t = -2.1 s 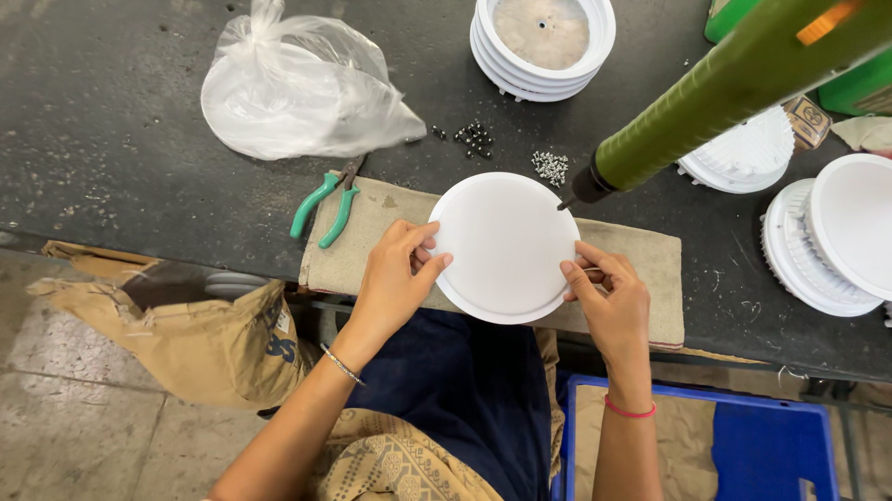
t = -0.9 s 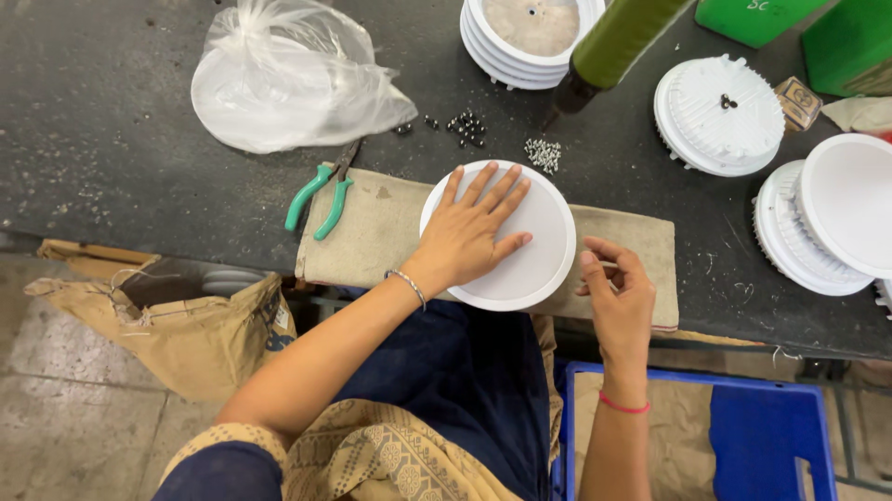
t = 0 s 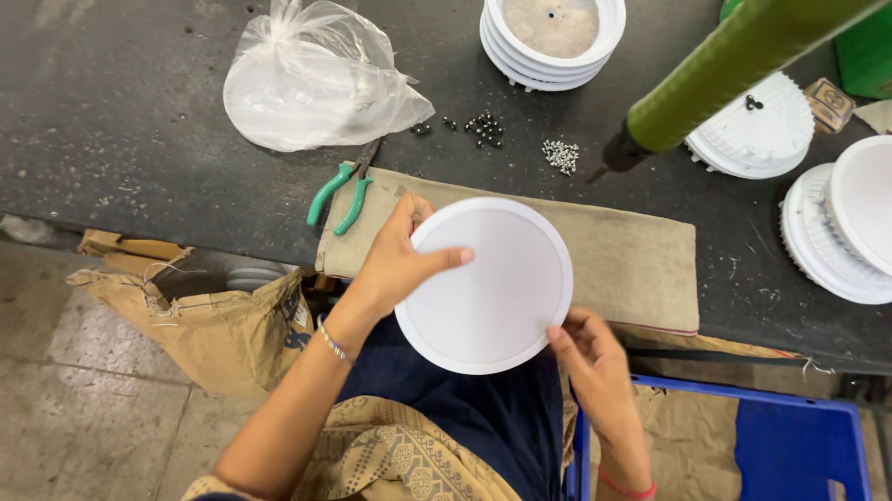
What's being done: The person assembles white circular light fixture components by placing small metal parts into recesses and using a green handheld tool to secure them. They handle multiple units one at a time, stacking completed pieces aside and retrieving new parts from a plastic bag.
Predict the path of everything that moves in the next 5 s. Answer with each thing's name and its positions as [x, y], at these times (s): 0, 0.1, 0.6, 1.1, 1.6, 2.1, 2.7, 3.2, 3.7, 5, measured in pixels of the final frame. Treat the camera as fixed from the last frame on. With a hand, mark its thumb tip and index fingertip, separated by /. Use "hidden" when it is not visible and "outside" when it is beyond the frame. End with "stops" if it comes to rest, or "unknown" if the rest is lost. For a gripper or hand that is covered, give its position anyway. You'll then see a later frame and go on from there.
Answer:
white round light fixture with diffuser: [484, 285] [497, 287] [507, 284] [495, 297] [485, 299] [481, 302] [478, 303] stops
left hand: [475, 252]/[436, 221] [479, 275]/[451, 222] [484, 297]/[508, 273] [477, 326]/[491, 314] [473, 337]/[477, 319] [474, 344]/[470, 321] [455, 340]/[464, 325] [443, 336]/[465, 326] [430, 330]/[464, 322] [461, 345]/[459, 327]
right hand: [551, 325]/[550, 306] [568, 309]/[595, 270] [530, 300]/[537, 270] [507, 330]/[513, 299] [496, 334]/[505, 301] [492, 340]/[501, 308] [487, 341]/[496, 306] stops

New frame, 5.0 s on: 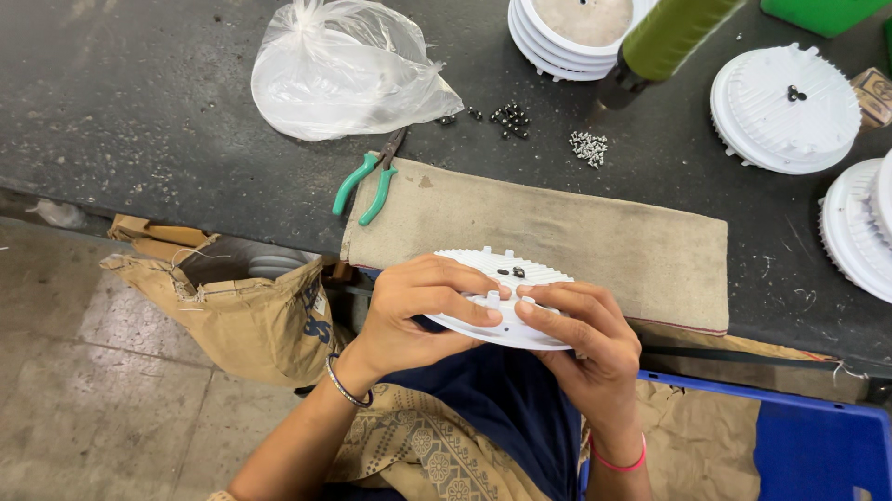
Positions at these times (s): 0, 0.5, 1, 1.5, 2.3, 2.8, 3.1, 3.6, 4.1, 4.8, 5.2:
white round light fixture with diffuser: [505, 299] [505, 299] [504, 299] [508, 293] [487, 208] [564, 245] [584, 273] [581, 281] [558, 300] [557, 307] [551, 303]
small silver screw: hidden hidden hidden hidden hidden hidden hidden hidden [611, 227] [570, 328] [566, 319]
left hand: [491, 338]/[491, 320] [497, 342]/[489, 321] [490, 340]/[492, 321] [494, 324]/[512, 312] [466, 191]/[457, 165] [543, 261]/[558, 236] [556, 296]/[580, 272] [557, 302]/[577, 284] [528, 320]/[553, 288] [534, 325]/[553, 263] [537, 323]/[550, 272]

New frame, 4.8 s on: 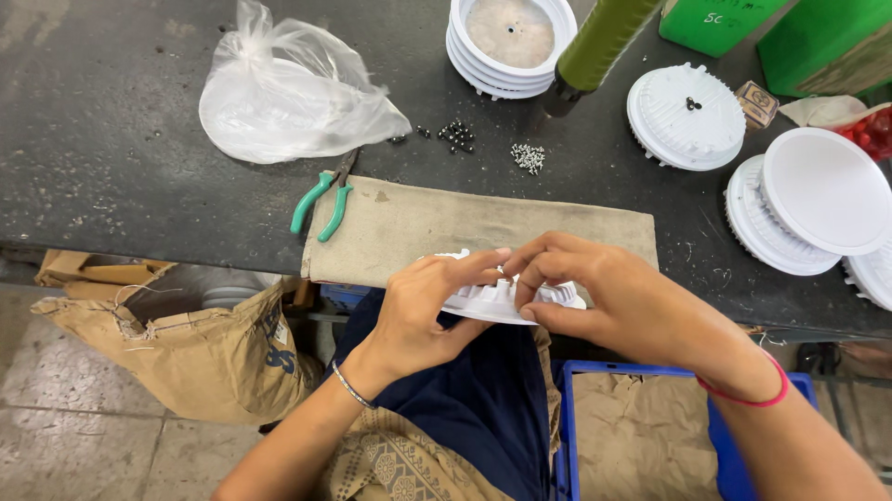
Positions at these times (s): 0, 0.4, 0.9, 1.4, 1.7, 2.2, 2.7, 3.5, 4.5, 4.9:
white round light fixture with diffuser: [507, 292] [502, 289] [505, 286] [506, 273] [506, 272] [504, 269] [506, 271] [512, 255] [483, 216] [487, 274]
green electric screwdriver: [599, 46] [599, 46] [599, 46] [599, 46] [643, 6] [771, 200] [760, 201] [769, 157] outside outside
small silver screw: [520, 309] [516, 302] [517, 295] [509, 279] [506, 277] hidden hidden hidden hidden hidden
left hand: [490, 312]/[499, 252] [492, 310]/[498, 260] [497, 307]/[502, 276] [486, 293]/[493, 262] [488, 289]/[496, 253] [488, 288]/[505, 259] [491, 291]/[510, 261] [508, 275]/[498, 203] [428, 230]/[390, 187] [459, 280]/[475, 250]
right hand: [535, 315]/[530, 310] [532, 298]/[528, 295] [528, 296]/[527, 285] [602, 136]/[650, 115] outside [731, 161]/[672, 222] [700, 171]/[659, 230] [615, 164]/[623, 215] [495, 260]/[518, 229] [518, 283]/[516, 253]

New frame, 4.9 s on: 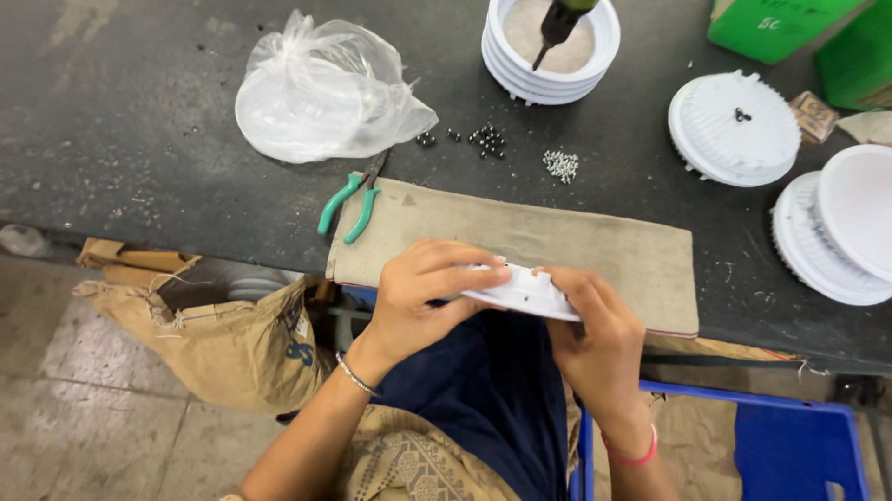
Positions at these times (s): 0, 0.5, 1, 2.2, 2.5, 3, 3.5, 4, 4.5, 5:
green electric screwdriver: [562, 19] [562, 19] [562, 19] [562, 19] [562, 19] [562, 19] [562, 19] outside [816, 260] [806, 248]
small silver screw: hidden hidden hidden [570, 301] [527, 328] [524, 325] [525, 303] [517, 286] hidden hidden
left hand: [486, 295]/[506, 267] [469, 316]/[491, 304] [477, 309]/[500, 297] [499, 323]/[519, 308] [498, 329]/[513, 311] [495, 324]/[508, 296] [508, 312]/[504, 275] [504, 299]/[502, 260] [507, 301]/[521, 273] [508, 299]/[522, 274]
right hand: [547, 301]/[547, 270] [527, 344]/[570, 294] [644, 202]/[653, 193] [592, 298]/[587, 284] [552, 345]/[538, 319] [550, 339]/[532, 319] [673, 183]/[726, 162] outside [798, 217]/[744, 266] [747, 214]/[713, 269]

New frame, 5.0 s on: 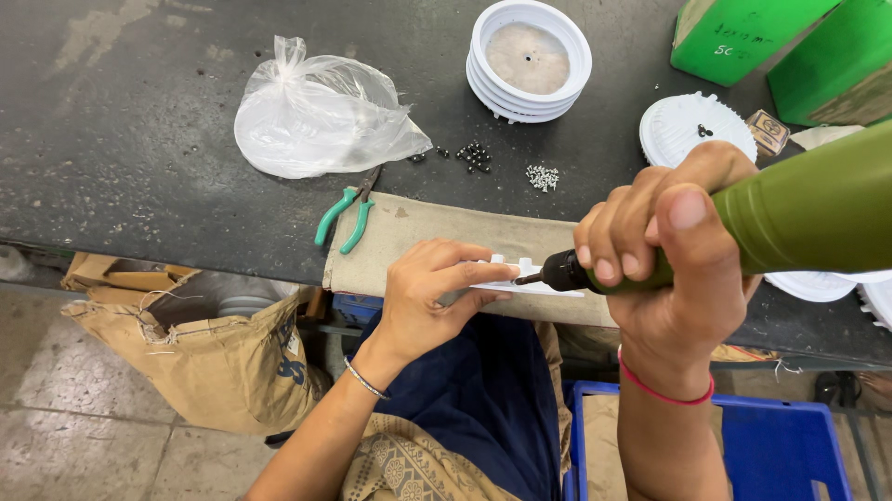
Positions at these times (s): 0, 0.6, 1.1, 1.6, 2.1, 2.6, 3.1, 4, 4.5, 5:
white round light fixture with diffuser: [516, 278] [513, 268] [520, 279] [550, 286] [804, 245] [866, 218] [851, 219] [843, 214] stops
green electric screwdriver: [739, 225] [739, 223] [804, 132] [550, 42] stops
left hand: [499, 295]/[511, 269] [509, 285]/[509, 236] [503, 295]/[514, 250] [529, 308]/[564, 304] [517, 263]/[529, 221] [480, 242]/[481, 213] stops
right hand: [688, 197]/[669, 248] [644, 192]/[649, 238] [693, 135]/[699, 164] [639, 258]/[601, 257] [861, 291]/[861, 285] outside [888, 243]/[886, 274] outside [879, 266]/[875, 286] [889, 242]/[880, 244]

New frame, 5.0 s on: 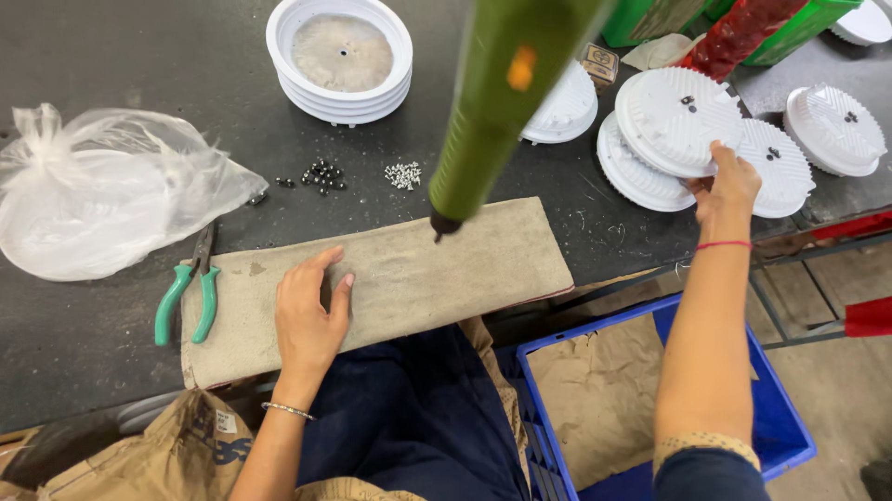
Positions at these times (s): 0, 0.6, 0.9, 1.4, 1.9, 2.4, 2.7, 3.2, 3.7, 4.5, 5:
green electric screwdriver: [502, 97] [502, 97] [502, 97] [502, 97] [502, 97] [502, 97] [502, 97] [502, 97] [502, 97] [480, 174] [436, 169]
white round ribbed housing: [340, 49] [340, 49] [340, 49] [340, 49] [338, 45] [340, 44] [338, 42] [191, 21] [307, 252] [374, 292] [371, 281]
left hand: [349, 280]/[338, 252] [349, 279]/[339, 252] [350, 280]/[340, 253] [325, 240]/[304, 206] [333, 114]/[324, 73] [331, 94]/[328, 90] [306, 65]/[318, 65] [128, 43]/[124, 25] [232, 284]/[246, 269] [405, 363]/[320, 271] [380, 357]/[318, 258]
right hand: [719, 140]/[715, 142] [734, 146]/[722, 156] [764, 164]/[752, 175] [553, 192]/[565, 176] [524, 200]/[527, 189] [523, 201]/[524, 193] [521, 199]/[520, 195] [521, 201]/[520, 195] [516, 201]/[517, 197] [454, 145]/[474, 143] [374, 176]/[391, 190]

